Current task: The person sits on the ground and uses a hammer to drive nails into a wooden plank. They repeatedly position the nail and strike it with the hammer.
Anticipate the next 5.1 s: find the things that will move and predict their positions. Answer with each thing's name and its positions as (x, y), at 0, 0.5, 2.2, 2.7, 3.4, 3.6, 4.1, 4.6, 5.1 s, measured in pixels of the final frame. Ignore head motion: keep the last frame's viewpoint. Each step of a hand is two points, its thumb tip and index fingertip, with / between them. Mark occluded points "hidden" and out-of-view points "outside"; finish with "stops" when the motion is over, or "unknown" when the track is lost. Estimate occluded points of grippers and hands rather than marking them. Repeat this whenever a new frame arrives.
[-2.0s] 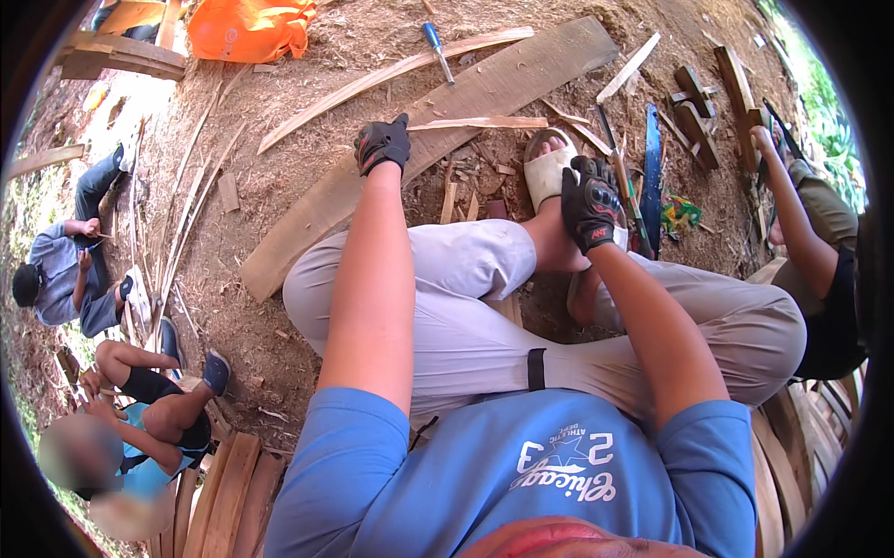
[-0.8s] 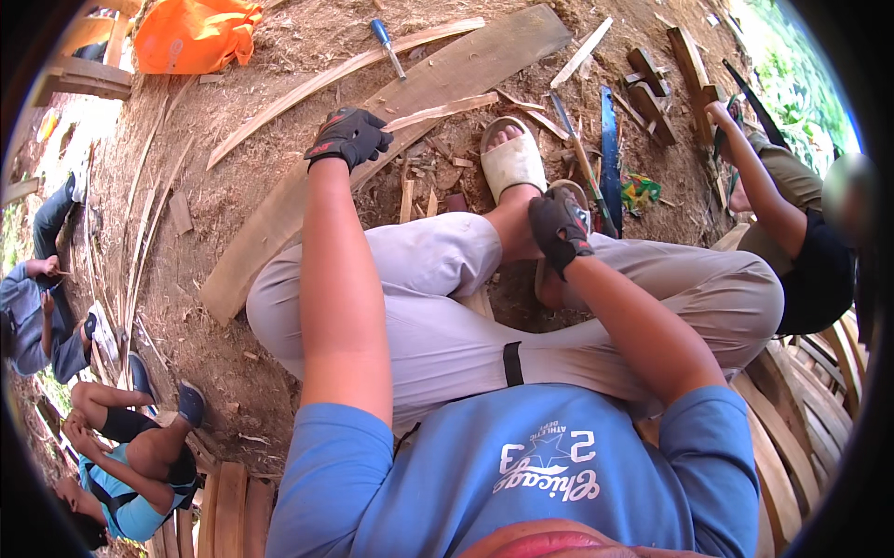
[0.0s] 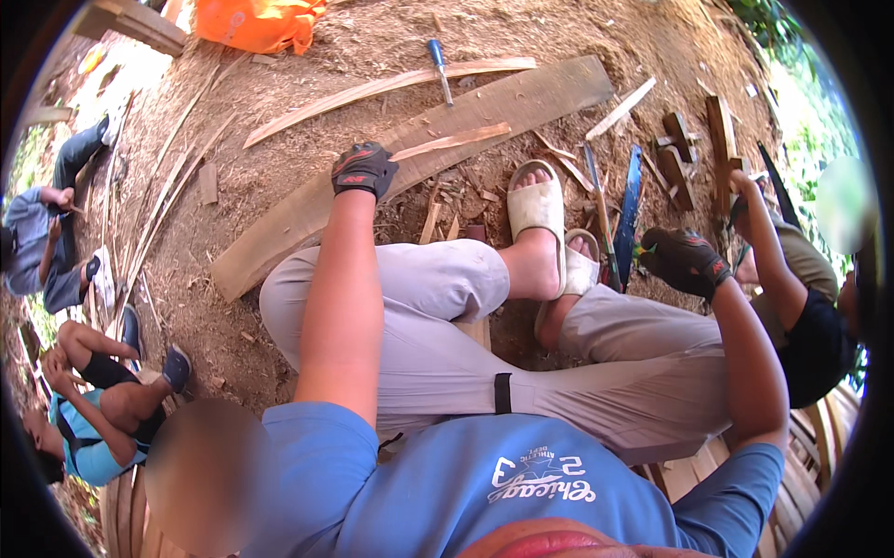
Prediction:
blue-handled chisel: (440, 68) (440, 68) (379, 66) (361, 92) (376, 113) (379, 116) (384, 120) (376, 113) (389, 124)
green-handled hammer: (606, 234) (606, 234) (616, 218) (668, 200) (513, 167) (512, 159) stops
left hand: (393, 166)/(385, 157) (399, 165)/(386, 160) (385, 52)/(381, 42) (376, 65)/(379, 70) (371, 74)/(374, 79) (377, 77)/(378, 80) (382, 83)/(376, 81) (377, 84)/(358, 83) (393, 91)/(376, 87)
right hand: (641, 257)/(645, 249) (613, 246)/(625, 248) (632, 266)/(634, 265) (691, 233)/(699, 233) (540, 189)/(545, 185) (530, 184)/(538, 183) stops

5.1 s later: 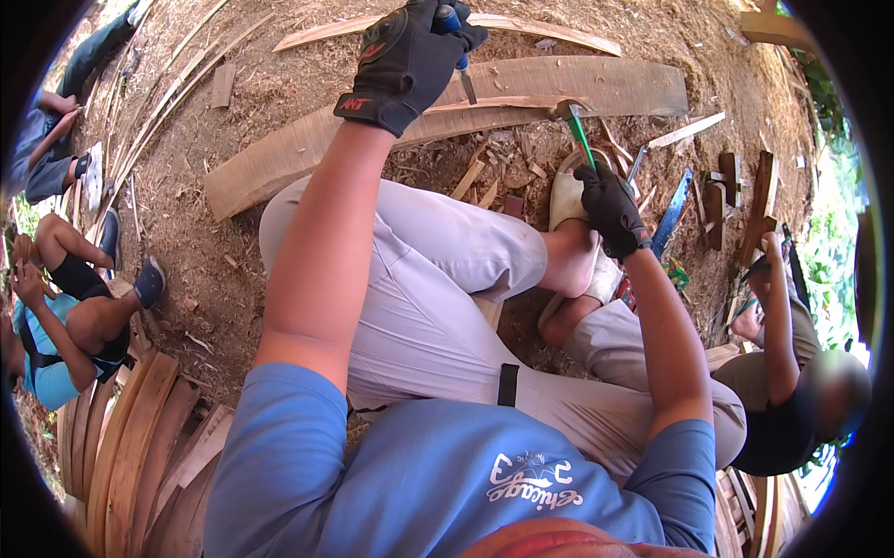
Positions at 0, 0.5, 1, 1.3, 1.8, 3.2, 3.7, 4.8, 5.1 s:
blue-handled chisel: (458, 59) (459, 58) (459, 59) (463, 60) (464, 61) (477, 56) (480, 59) (475, 62) (472, 59)
green-handled hammer: (580, 135) (579, 135) (579, 135) (580, 135) (580, 135) (549, 66) (562, 72) (548, 80) (577, 93)
left hand: (480, 23)/(457, 14) (485, 28)/(464, 21) (484, 30)/(462, 20) (487, 31)/(464, 22) (487, 29)/(466, 24) (493, 73)/(478, 55) (498, 79)/(491, 57) (496, 80)/(490, 65) (489, 72)/(483, 62)
right hand: (584, 168)/(582, 174) (583, 168)/(582, 176) (583, 168)/(581, 174) (583, 167)/(581, 170) (583, 167)/(581, 171) (588, 168)/(595, 131) (574, 181)/(593, 149) (561, 177)/(581, 160) (570, 159)/(575, 157)

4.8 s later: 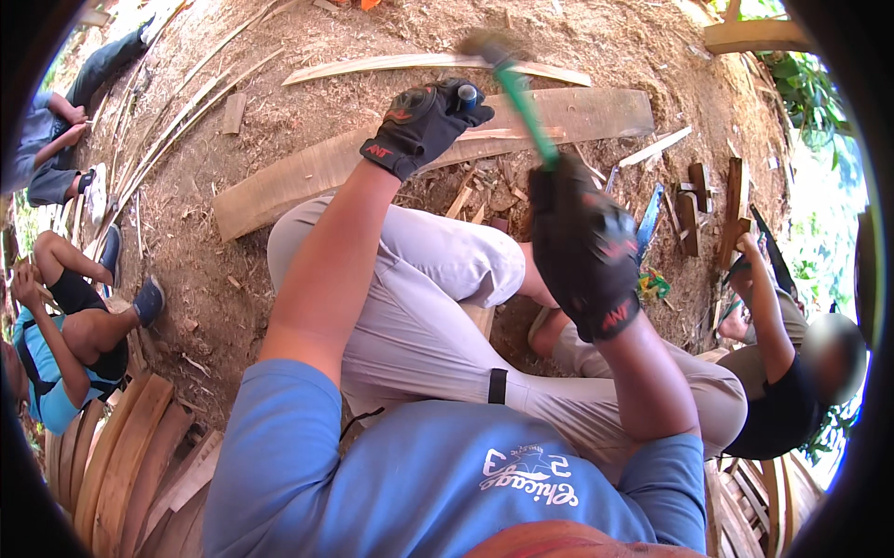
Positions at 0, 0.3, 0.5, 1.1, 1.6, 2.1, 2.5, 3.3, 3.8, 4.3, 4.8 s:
blue-handled chisel: (467, 98) (464, 95) (454, 90) (502, 96) (468, 95) (470, 84) (423, 117) (421, 113) (388, 112) (438, 69) (470, 78)
green-handled hammer: (525, 109) (552, 121) (530, 148) stops
left hand: (484, 113)/(479, 101) (478, 106)/(473, 98) (476, 92)/(465, 90) (513, 110)/(510, 95) (494, 62)/(472, 98) (494, 66)/(476, 69) (462, 124)/(468, 122) (460, 120)/(456, 119) (438, 110)/(428, 110) (468, 77)/(443, 74) (495, 53)/(493, 49)
right hand: (539, 184)/(555, 171) (548, 177)/(553, 176) (539, 185)/(546, 189) stops

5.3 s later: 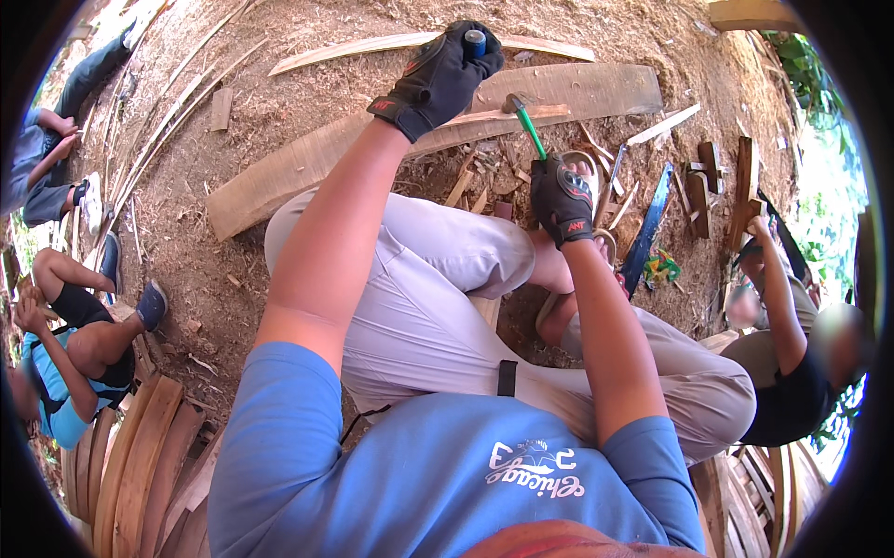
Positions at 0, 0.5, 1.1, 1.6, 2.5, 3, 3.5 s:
blue-handled chisel: (472, 63) (467, 65) (471, 67) (471, 69) (470, 78) (474, 78) (477, 82)
green-handled hammer: (531, 130) (529, 129) (528, 129) (529, 129) (531, 127) (559, 83) (559, 94)
left hand: (498, 56)/(492, 52) (489, 58)/(487, 52) (492, 61)/(490, 54) (495, 64)/(488, 59) (492, 77)/(488, 71) (491, 93)/(486, 95) (494, 99)/(485, 88)
right hand: (537, 167)/(545, 171) (536, 167)/(545, 168) (535, 167)/(545, 168) (533, 167)/(543, 167) (539, 163)/(548, 165) (587, 160)/(593, 149) (583, 177)/(592, 163)

